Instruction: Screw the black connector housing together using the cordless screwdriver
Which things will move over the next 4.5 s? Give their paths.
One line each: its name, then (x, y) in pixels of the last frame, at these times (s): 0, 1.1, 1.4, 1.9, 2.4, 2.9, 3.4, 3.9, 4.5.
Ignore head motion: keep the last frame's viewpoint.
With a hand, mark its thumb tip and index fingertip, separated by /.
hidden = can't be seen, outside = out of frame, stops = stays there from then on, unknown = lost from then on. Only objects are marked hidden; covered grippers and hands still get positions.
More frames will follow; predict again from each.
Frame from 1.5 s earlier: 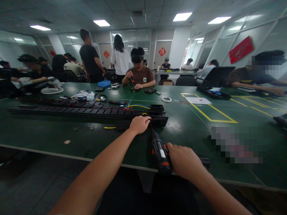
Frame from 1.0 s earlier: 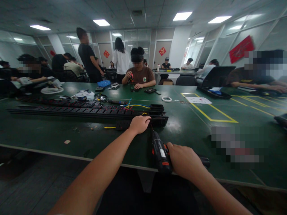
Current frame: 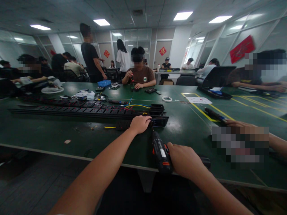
black and orange cordless screwdriver: (162, 153) (162, 153) (162, 153) (162, 154) (162, 154) (162, 153) (162, 153) (166, 149) (174, 138)
right hand: (174, 156)/(169, 153) (174, 155)/(169, 152) (174, 157)/(170, 153) (173, 155)/(170, 153) (173, 156)/(169, 153) (175, 157)/(170, 153) (174, 157)/(169, 151) (174, 154)/(169, 150) (173, 144)/(164, 128)

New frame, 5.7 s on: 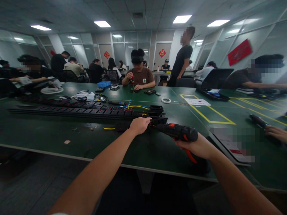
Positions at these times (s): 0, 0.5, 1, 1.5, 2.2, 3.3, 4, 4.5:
black and orange cordless screwdriver: (182, 135) (182, 136) (182, 136) (183, 135) (182, 132) (170, 130) stops
black connector housing with yellow wire: (128, 127) (128, 126) (128, 126) (129, 127) (124, 129) (116, 133) stops
left hand: (150, 121)/(151, 119) (150, 121)/(151, 119) (150, 121)/(151, 119) (149, 121)/(151, 119) (146, 121)/(147, 120) (138, 121)/(138, 123) stops
right hand: (177, 144)/(176, 142) (177, 144)/(175, 142) (176, 144)/(175, 142) (176, 144)/(175, 142) (175, 142)/(173, 140) (166, 140)/(165, 140) stops

